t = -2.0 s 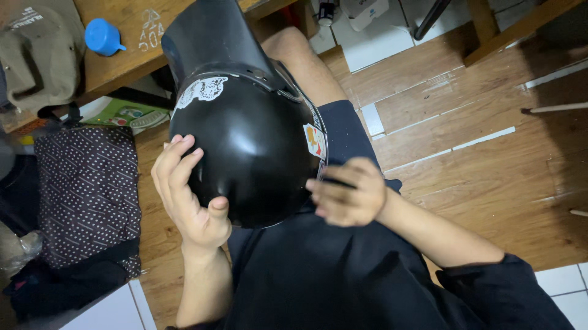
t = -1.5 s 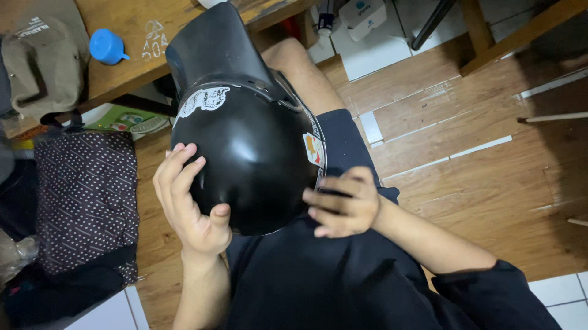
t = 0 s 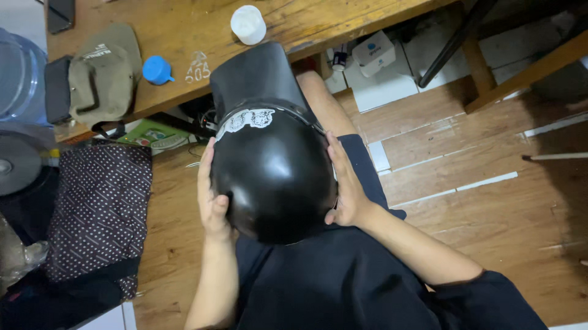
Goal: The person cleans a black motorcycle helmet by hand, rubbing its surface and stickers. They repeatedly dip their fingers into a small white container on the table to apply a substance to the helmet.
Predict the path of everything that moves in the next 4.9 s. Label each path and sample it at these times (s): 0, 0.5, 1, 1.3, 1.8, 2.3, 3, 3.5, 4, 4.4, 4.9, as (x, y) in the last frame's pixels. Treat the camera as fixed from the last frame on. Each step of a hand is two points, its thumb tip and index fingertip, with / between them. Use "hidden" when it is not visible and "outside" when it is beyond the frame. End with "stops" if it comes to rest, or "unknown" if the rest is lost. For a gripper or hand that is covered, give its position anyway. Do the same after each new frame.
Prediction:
black motorcycle helmet with stickers: (272, 163) (279, 176) (259, 184) (259, 187) (260, 184) (245, 184) (241, 171) (237, 175) stops
left hand: (224, 207)/(213, 152) (249, 224)/(216, 189) (244, 206)/(243, 167) (244, 217)/(245, 178) (244, 216)/(244, 181) (225, 204)/(227, 172) (236, 186)/(232, 155) (234, 189)/(230, 157) (232, 189)/(229, 157) (229, 191)/(227, 159) (226, 189)/(223, 158)
right hand: (328, 232)/(329, 149) (310, 190)/(284, 127) (285, 244)/(261, 180) (301, 212)/(285, 180) (314, 233)/(285, 213) (311, 203)/(285, 193) (265, 53)/(252, 26) (263, 47)/(250, 30) (262, 45)/(245, 26) (260, 42)/(241, 11) (289, 74)/(277, 50)

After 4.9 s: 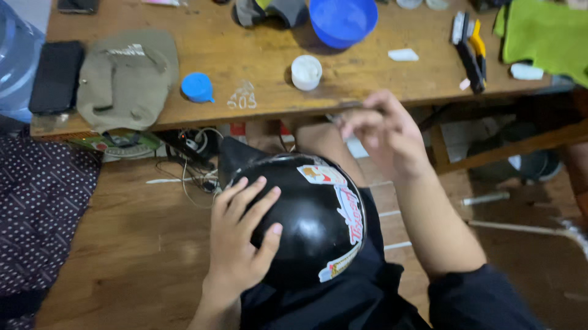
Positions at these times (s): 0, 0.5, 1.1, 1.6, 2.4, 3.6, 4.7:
black motorcycle helmet with stickers: (294, 218) (306, 225) (304, 226) (301, 228) (302, 227) stops
left hand: (278, 230)/(279, 197) (276, 232)/(277, 198) (276, 235)/(277, 202) (275, 237)/(275, 203) (275, 235)/(276, 203) (279, 240)/(279, 207) (280, 241)/(279, 212)
right hand: (388, 138)/(368, 112) (360, 222)/(346, 201) (360, 256)/(338, 244) (357, 253)/(329, 234) (352, 269)/(324, 254) (364, 281)/(321, 272) (367, 251)/(329, 225)

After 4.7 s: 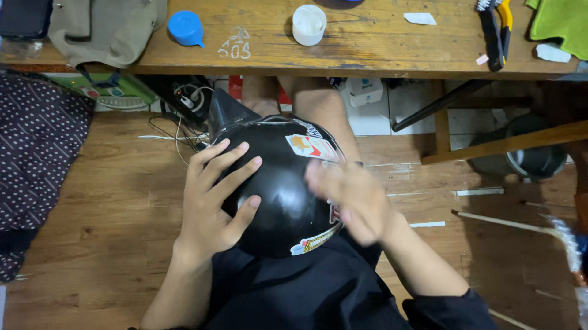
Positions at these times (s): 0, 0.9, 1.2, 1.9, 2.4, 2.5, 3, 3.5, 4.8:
left hand: (258, 199)/(260, 169) (254, 206)/(256, 172) (260, 203)/(264, 169) (260, 208)/(264, 180) (261, 209)/(264, 184) (262, 209)/(265, 183) (256, 203)/(260, 178) (258, 202)/(262, 176) (264, 197)/(268, 169)
right hand: (347, 219)/(312, 190) (311, 217)/(285, 180) (325, 216)/(294, 179) (324, 216)/(303, 169) (317, 307)/(297, 245) (341, 249)/(325, 189) (314, 309)/(296, 250) (327, 294)/(313, 231) (326, 272)/(304, 184)

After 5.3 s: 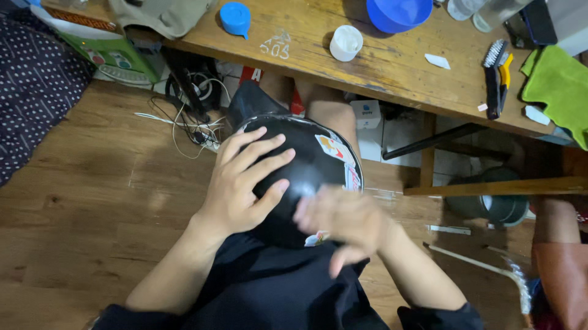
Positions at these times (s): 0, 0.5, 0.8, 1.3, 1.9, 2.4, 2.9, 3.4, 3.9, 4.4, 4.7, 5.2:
black motorcycle helmet with stickers: (294, 178) (291, 180) (285, 182) (283, 179) (290, 175) (294, 180) (287, 192) (283, 203) (277, 204) stops
left hand: (288, 186)/(296, 158) (282, 184)/(289, 160) (283, 187)/(291, 162) (285, 190)/(287, 190) (289, 194)/(284, 202) (277, 189)/(272, 191) (299, 187)/(301, 166) (272, 213)/(284, 193) (261, 213)/(273, 193) (258, 213)/(270, 192) stops
right hand: (333, 287)/(305, 234) (321, 270)/(311, 196) (327, 255)/(319, 189) (326, 259)/(316, 198) (334, 254)/(320, 192) (320, 266)/(312, 209) (324, 222)/(323, 202) (309, 286)/(305, 262) (300, 277)/(301, 227) (321, 260)/(311, 203) (311, 268)/(304, 210) (307, 289)/(307, 237)

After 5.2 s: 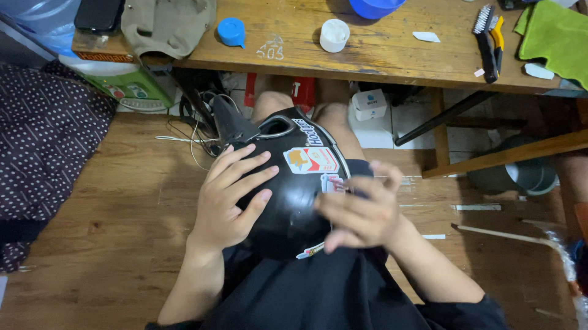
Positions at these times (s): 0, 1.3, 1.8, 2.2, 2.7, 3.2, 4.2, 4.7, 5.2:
black motorcycle helmet with stickers: (285, 185) (286, 167) stops
left hand: (269, 195)/(280, 176) (272, 162)/(282, 146) (275, 163)/(283, 148) (275, 163)/(284, 147) (274, 162)/(284, 145) (280, 173)/(289, 155) (280, 159)/(290, 148) (281, 166)/(291, 154) (271, 162)/(289, 149)
right hand: (325, 258)/(319, 212) (331, 163)/(334, 151) (328, 179)/(345, 147) (325, 171)/(343, 156) (308, 176)/(321, 169) (323, 211)/(307, 198) (322, 187)/(300, 164) (338, 192)/(315, 169) (315, 199)/(291, 179)

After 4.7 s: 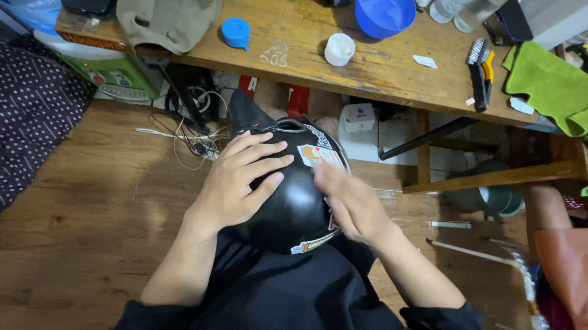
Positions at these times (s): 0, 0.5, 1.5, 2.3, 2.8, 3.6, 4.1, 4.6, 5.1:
black motorcycle helmet with stickers: (286, 183) (287, 182) (301, 180) (300, 178) (293, 183) (295, 156) (302, 142) (306, 129) (302, 126)
left hand: (281, 178)/(292, 166) (273, 174)/(290, 161) (300, 155)/(306, 149) (284, 170)/(287, 141) (296, 137)/(270, 152) (305, 167)/(283, 197) (311, 165)/(316, 142) (319, 182)/(322, 153) (307, 145)/(317, 149)
right hand: (337, 209)/(315, 183) (316, 216)/(292, 193) (318, 246)/(304, 218) (306, 266)/(293, 254) (308, 264)/(309, 233) (311, 239)/(302, 213) (351, 143)/(349, 135) (344, 72)/(348, 43) (340, 69)/(340, 45)

